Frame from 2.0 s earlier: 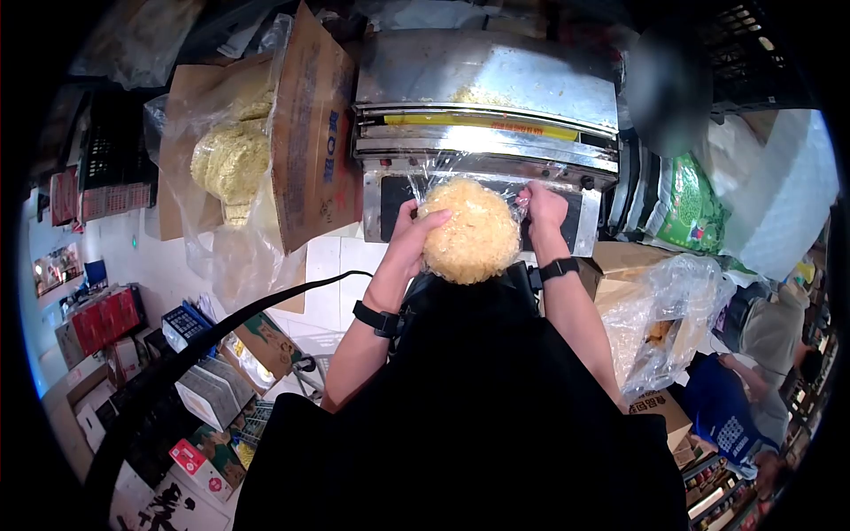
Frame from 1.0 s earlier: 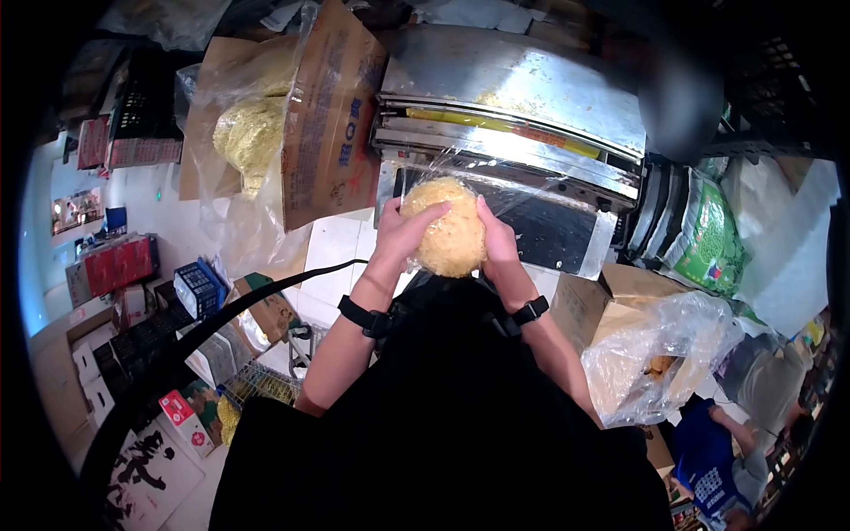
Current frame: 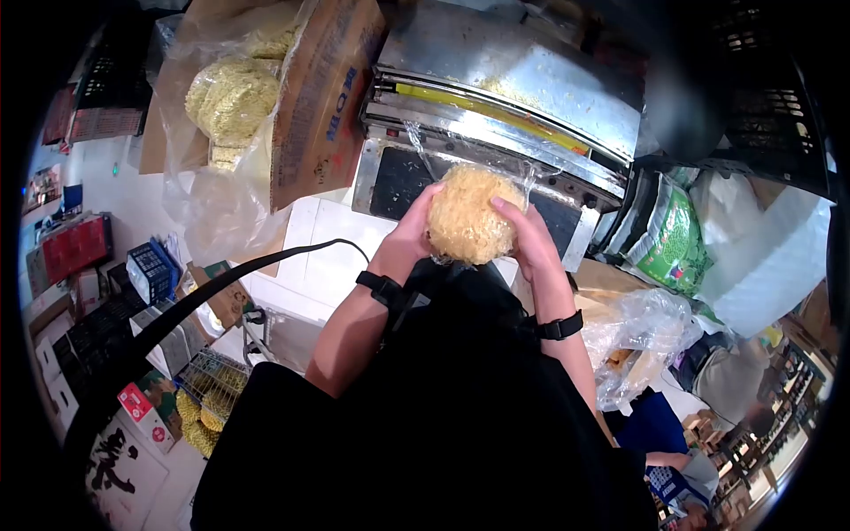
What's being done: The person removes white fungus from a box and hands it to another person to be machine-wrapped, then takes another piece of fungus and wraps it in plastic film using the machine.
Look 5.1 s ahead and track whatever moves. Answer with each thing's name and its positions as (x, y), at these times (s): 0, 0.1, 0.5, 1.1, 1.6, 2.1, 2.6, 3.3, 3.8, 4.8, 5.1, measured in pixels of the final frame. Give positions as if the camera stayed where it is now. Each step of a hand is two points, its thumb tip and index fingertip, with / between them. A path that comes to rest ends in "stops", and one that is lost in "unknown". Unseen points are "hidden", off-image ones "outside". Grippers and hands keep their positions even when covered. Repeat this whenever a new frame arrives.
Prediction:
round pale yellow white fungus: (474, 215) (476, 214) (475, 224) (463, 232) (479, 223) (480, 232) (487, 241) (494, 242) (507, 266) (534, 319) (559, 342)
clear plastic film: (474, 157) (474, 156) (469, 163) (468, 171) (446, 171) (478, 179) (502, 185) (517, 192) (528, 227) (547, 290) (564, 329)
left hand: (441, 178)/(470, 186) (444, 176)/(473, 185) (434, 153)/(430, 174) (450, 144)/(421, 147) (394, 137)/(398, 144) (454, 142)/(444, 142) (484, 157)/(481, 166) (507, 165)/(504, 174) (508, 207)/(503, 198) (559, 178)/(567, 184) (575, 210)/(562, 198)
right hand: (499, 194)/(489, 194) (499, 193)/(493, 192) (519, 210)/(499, 206) (505, 225)/(483, 216) (530, 219)/(500, 207) (523, 227)/(499, 217) (530, 236)/(506, 224) (534, 239)/(514, 226) (547, 258)/(529, 249) (567, 308)/(551, 301) (594, 348)/(579, 326)

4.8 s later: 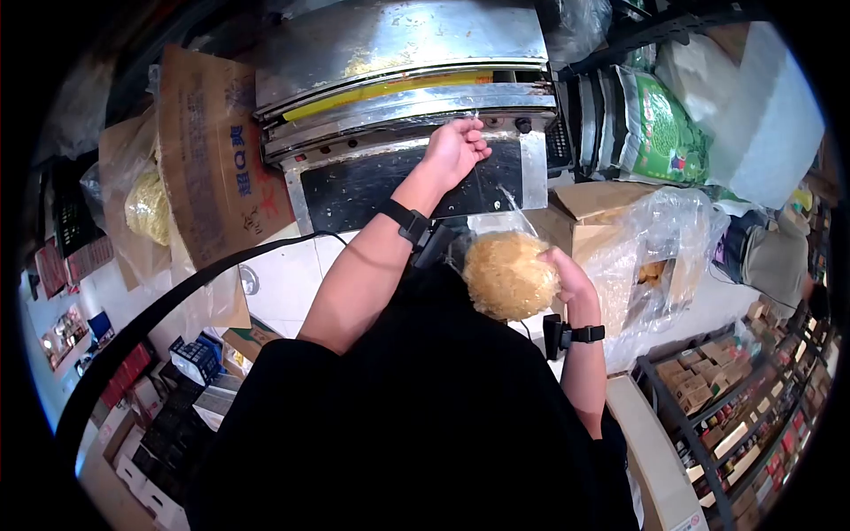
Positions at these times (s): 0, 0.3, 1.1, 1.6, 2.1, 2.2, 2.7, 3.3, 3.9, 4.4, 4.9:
round pale yellow white fungus: (511, 276) (551, 290) (497, 231) (482, 233) (482, 238) (476, 239) (460, 258) (459, 247) (464, 249) (503, 226) (518, 231)
clear plastic film: (509, 242) (552, 274) (498, 222) (489, 230) (482, 238) (476, 239) (460, 258) (459, 247) (464, 249) (503, 226) (507, 233)
left hand: (469, 119)/(480, 121) (492, 145)/(484, 137) (456, 181)/(471, 152) (452, 174)/(470, 161) (505, 183)/(523, 149) (508, 192)/(533, 164) (480, 239)/(505, 204) (471, 256)/(496, 213) (457, 268)/(476, 224) (452, 230)/(446, 176) (448, 220)/(443, 216)
right hand: (542, 251)/(526, 249) (591, 285)/(571, 264) (551, 253)/(548, 185) (567, 174)/(559, 168) (506, 247)/(546, 162) (507, 258)/(540, 171) (481, 269)/(511, 192) (464, 278)/(483, 188) (490, 252)/(501, 208) (554, 247)/(557, 166) (559, 272)/(577, 178)

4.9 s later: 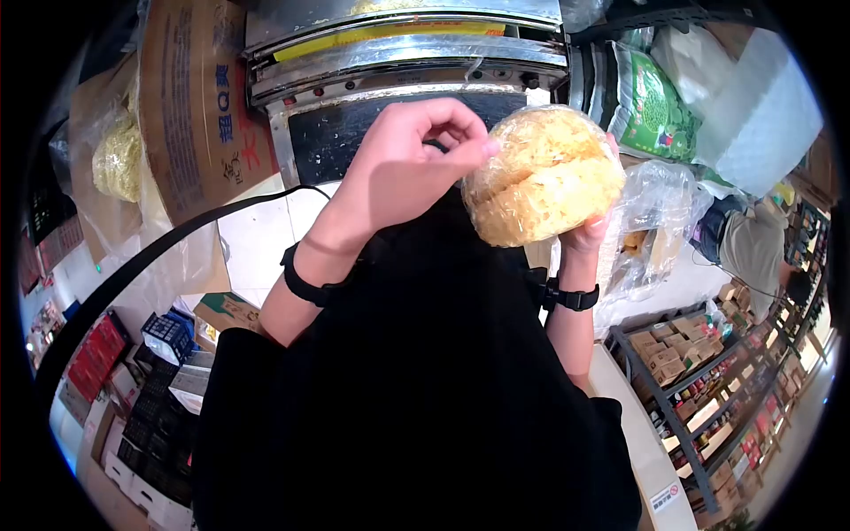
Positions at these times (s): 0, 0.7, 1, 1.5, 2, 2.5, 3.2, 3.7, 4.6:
round pale yellow white fungus: (545, 175) (546, 184) (581, 182) (639, 207) (610, 224) (622, 246) (643, 260) (606, 203) (570, 230)
clear plastic film: (542, 173) (540, 179) (581, 182) (644, 208) (614, 222) (626, 247) (650, 265) (620, 215) (588, 243)
left hand: (489, 150)/(481, 146) (497, 126)/(495, 100) (523, 155)/(508, 67) (587, 292)/(634, 172) (576, 292)/(612, 173) (508, 99)/(526, 78) (633, 217)/(633, 179) (595, 165)/(610, 143) (544, 243)/(559, 122)
right hand: (595, 215)/(600, 130) (596, 222)/(593, 137) (617, 209)/(599, 140) (666, 167)/(637, 107) (643, 203)/(620, 153) (631, 231)/(613, 184) (632, 239)/(627, 210) (690, 280)/(673, 274) (612, 313)/(624, 338)

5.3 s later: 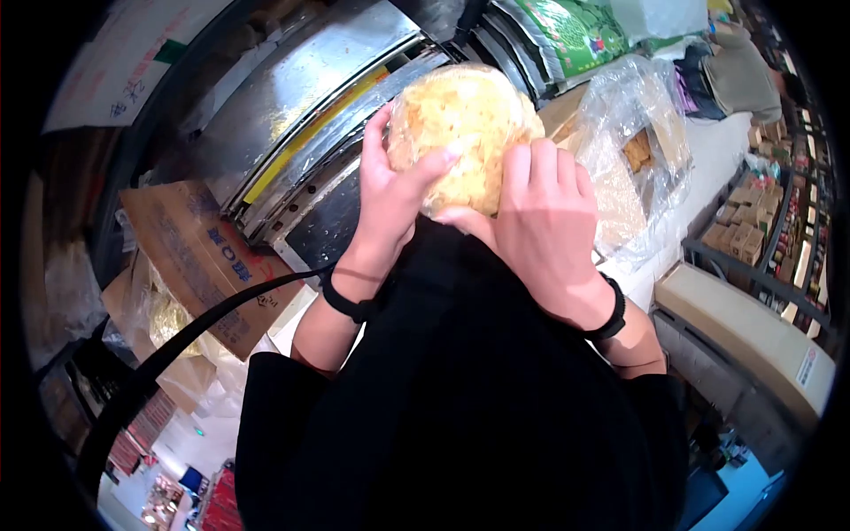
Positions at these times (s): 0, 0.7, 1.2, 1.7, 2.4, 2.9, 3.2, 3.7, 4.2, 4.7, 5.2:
round pale yellow white fungus: (464, 141) (449, 87) (451, 76) (434, 80) (433, 88) (439, 120) (442, 130) (435, 123) (433, 110) (466, 129) (469, 96)
clear plastic film: (464, 141) (449, 87) (451, 76) (434, 80) (437, 87) (439, 117) (451, 130) (440, 126) (439, 118) (466, 129) (469, 96)
left hand: (454, 147)/(406, 103) (379, 61)/(414, 54) (382, 52)/(415, 53) (413, 79)/(359, 62) (399, 85)/(360, 65) (411, 93)/(386, 72) (428, 104)/(396, 78) (435, 116)/(385, 71) (424, 131)/(348, 69) (452, 163)/(407, 65) (482, 174)/(404, 61)
right hand: (451, 202)/(520, 169) (477, 130)/(494, 67) (475, 94)/(492, 49) (497, 74)/(502, 51) (514, 78)/(521, 69) (493, 103)/(500, 100) (508, 106)/(509, 105) (496, 138)/(499, 126) (520, 197)/(502, 169) (499, 165)/(507, 72) (484, 183)/(517, 69)

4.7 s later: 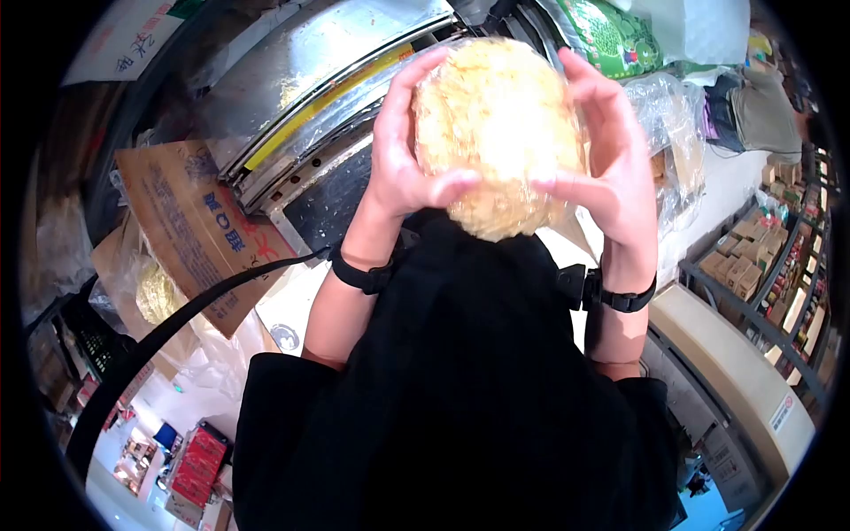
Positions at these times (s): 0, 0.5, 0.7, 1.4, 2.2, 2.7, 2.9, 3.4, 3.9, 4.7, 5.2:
round pale yellow white fungus: (498, 135) (505, 96) (487, 92) (472, 151) (452, 156) (473, 169) (486, 185) (484, 186) (482, 176) (542, 257) (498, 213)
clear plastic film: (498, 135) (505, 96) (487, 92) (472, 151) (473, 162) (483, 170) (495, 183) (492, 198) (485, 180) (544, 253) (498, 213)
left hand: (478, 171)/(442, 51) (508, 187)/(440, 46) (499, 166)/(406, 41) (464, 206)/(440, 96) (438, 210)/(421, 105) (451, 222)/(458, 111) (460, 239)/(481, 117) (465, 241)/(474, 125) (462, 227)/(478, 126) (483, 281)/(565, 265) (489, 239)/(541, 248)
right hand: (528, 181)/(554, 81) (505, 192)/(557, 74) (494, 196)/(532, 68) (532, 108)/(527, 86) (586, 160)/(591, 153) (544, 79)/(548, 103) (568, 65)/(575, 101) (494, 331)/(549, 256) (526, 224)/(546, 198) (514, 147)/(581, 169) (493, 123)/(483, 145)

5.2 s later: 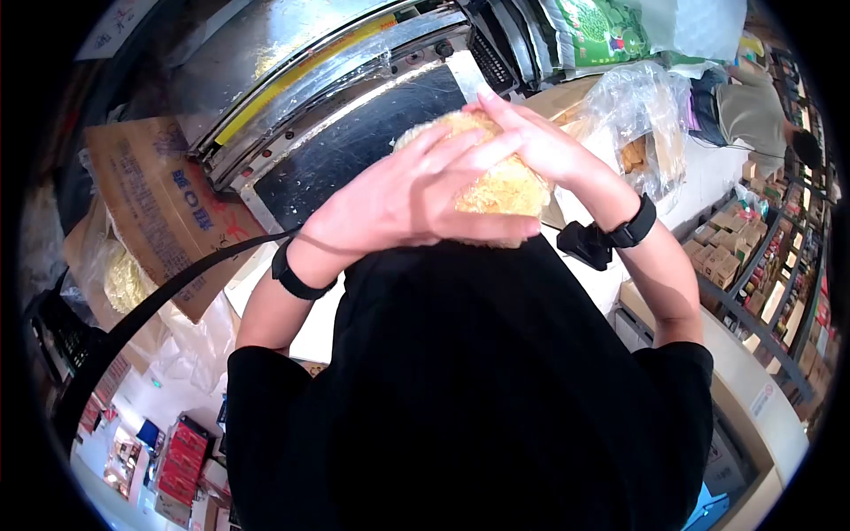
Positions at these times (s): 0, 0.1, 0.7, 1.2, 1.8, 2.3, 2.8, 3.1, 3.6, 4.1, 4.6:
round pale yellow white fungus: (485, 179) (486, 145) (428, 41) (425, 119) (419, 158) stops
clear plastic film: (485, 179) (486, 145) (428, 41) (425, 119) (419, 158) (430, 153) (432, 151) (432, 153) (433, 157) (432, 158) (425, 158)
left hand: (476, 206)/(535, 214) (465, 177)/(524, 175) (450, 117)/(355, 12) (402, 148)/(376, 51) (389, 143)/(394, 95) (404, 186)/(406, 110) (405, 178)/(405, 105) (411, 178)/(406, 106) (409, 186)/(404, 114) (411, 188)/(402, 116) (407, 164)/(402, 107)
right hand: (481, 87)/(467, 112) (508, 57)/(482, 74) (508, 51)/(516, 34) (470, 59)/(457, 34) (471, 101)/(454, 100) (490, 110)/(487, 107) (487, 104)/(483, 88) (476, 102)/(476, 97) (497, 133)/(482, 116) (521, 189)/(500, 162) (490, 184)/(475, 166)

